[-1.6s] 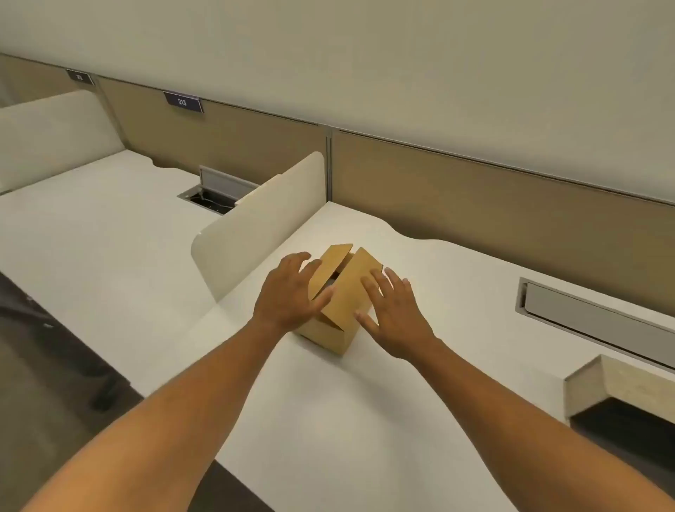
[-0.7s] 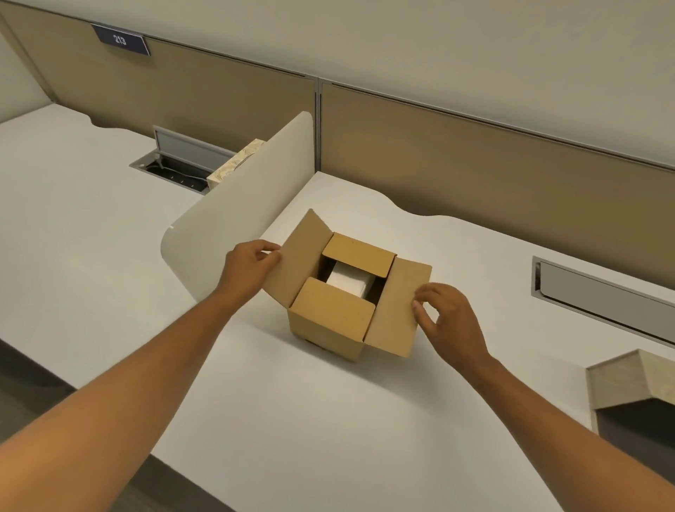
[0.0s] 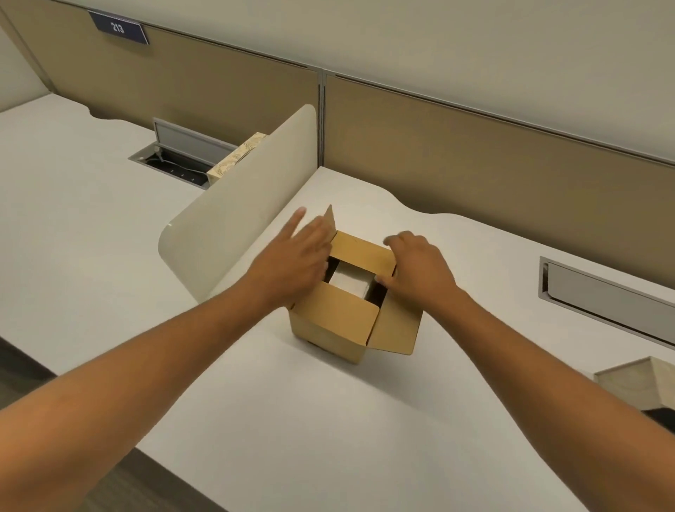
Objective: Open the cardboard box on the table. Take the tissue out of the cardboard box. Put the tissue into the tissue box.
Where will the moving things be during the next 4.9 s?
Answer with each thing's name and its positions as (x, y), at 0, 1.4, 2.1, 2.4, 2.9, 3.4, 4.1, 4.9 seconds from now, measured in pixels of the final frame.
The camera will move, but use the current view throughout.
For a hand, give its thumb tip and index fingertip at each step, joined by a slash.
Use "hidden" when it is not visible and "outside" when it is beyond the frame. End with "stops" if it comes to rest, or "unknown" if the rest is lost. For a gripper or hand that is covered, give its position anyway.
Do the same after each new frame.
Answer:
stack of white tissues: (351, 281) (351, 281) (345, 290) (344, 292) (341, 291) (352, 254) (629, 334) outside
left hand: (321, 258)/(321, 245) (339, 315)/(339, 303) (321, 358)/(322, 335) (310, 397)/(335, 356) (280, 351)/(332, 353) (304, 366)/(321, 329) (539, 265)/(536, 282) outside/(588, 473)
right hand: (377, 275)/(386, 244) (364, 250)/(379, 233) (337, 268)/(356, 283) (336, 276)/(353, 293) (334, 275)/(349, 285) (360, 221)/(371, 234) (634, 286)/(615, 308) outside

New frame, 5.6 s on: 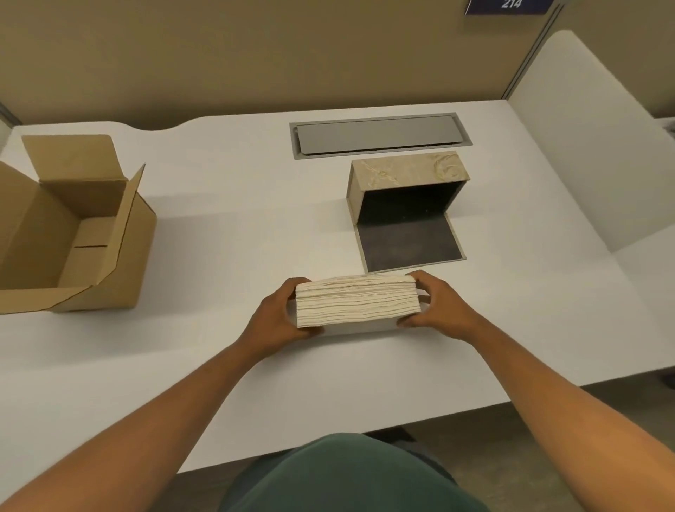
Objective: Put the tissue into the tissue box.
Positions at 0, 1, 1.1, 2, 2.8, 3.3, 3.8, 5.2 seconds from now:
stack of white tissues: (358, 303) (385, 295) (383, 297) (383, 306) (386, 303) (386, 307) (393, 304) (417, 227)
left hand: (323, 334)/(314, 287) (346, 294)/(346, 293) (346, 292)/(343, 299) (363, 332)/(363, 281) (344, 295)/(337, 307) (357, 304)/(310, 297) (340, 275)/(320, 280) (388, 226)/(367, 233)
right hand: (396, 324)/(397, 280) (422, 281)/(411, 286) (418, 283)/(413, 291) (404, 331)/(385, 274) (421, 279)/(431, 294) (416, 310)/(414, 301) (429, 296)/(417, 288) (448, 222)/(444, 220)

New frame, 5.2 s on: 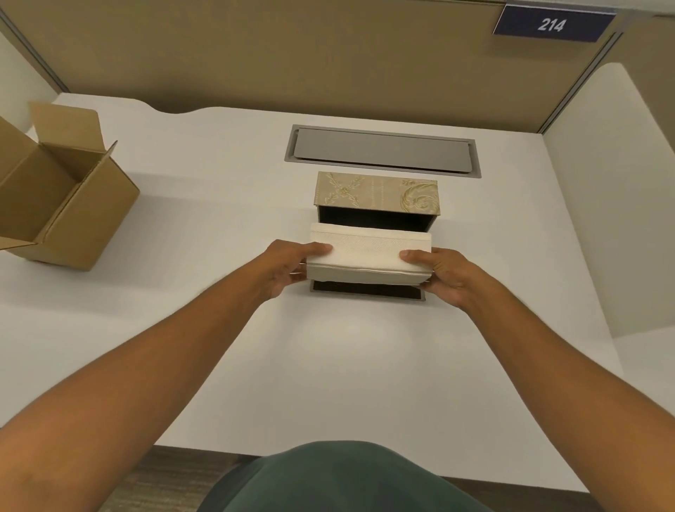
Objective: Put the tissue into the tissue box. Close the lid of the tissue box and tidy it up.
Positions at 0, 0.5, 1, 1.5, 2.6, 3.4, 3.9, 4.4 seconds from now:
stack of white tissues: (369, 254) (372, 256) (373, 257) (372, 259) (372, 257) (368, 269) (369, 273) hidden
beige patterned tissue box: (376, 219) (376, 219) (376, 219) (376, 219) (374, 216) (374, 238) (372, 243) (374, 247)
left hand: (332, 247)/(319, 248) (337, 244)/(318, 246) (333, 240)/(316, 253) (327, 233)/(312, 252) (350, 288)/(361, 256) (350, 301)/(348, 259) (346, 276)/(357, 209) (344, 282)/(354, 231)
right hand: (399, 256)/(405, 252) (399, 255)/(412, 256) (415, 247)/(417, 260) (419, 241)/(424, 254) (371, 221)/(381, 160) (379, 256)/(379, 205) (384, 285)/(392, 213) (396, 288)/(394, 237)

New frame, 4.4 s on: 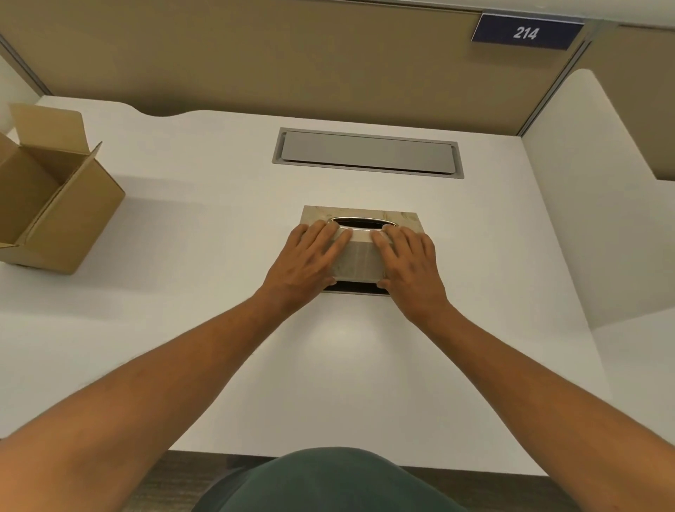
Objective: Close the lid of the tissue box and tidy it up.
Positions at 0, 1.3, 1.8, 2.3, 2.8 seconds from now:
stack of white tissues: hidden (360, 240) (359, 207) (357, 198) (359, 190)
beige patterned tissue box: (361, 245) (359, 246) (358, 215) (357, 205) (359, 197)
left hand: (332, 280)/(341, 230) (311, 242)/(307, 265) (315, 208)/(309, 222) (329, 240)/(325, 213) (338, 241)/(336, 204)
right hand: (383, 285)/(380, 234) (406, 252)/(400, 258) (403, 217)/(398, 241) (385, 237)/(389, 215) (381, 244)/(386, 207)

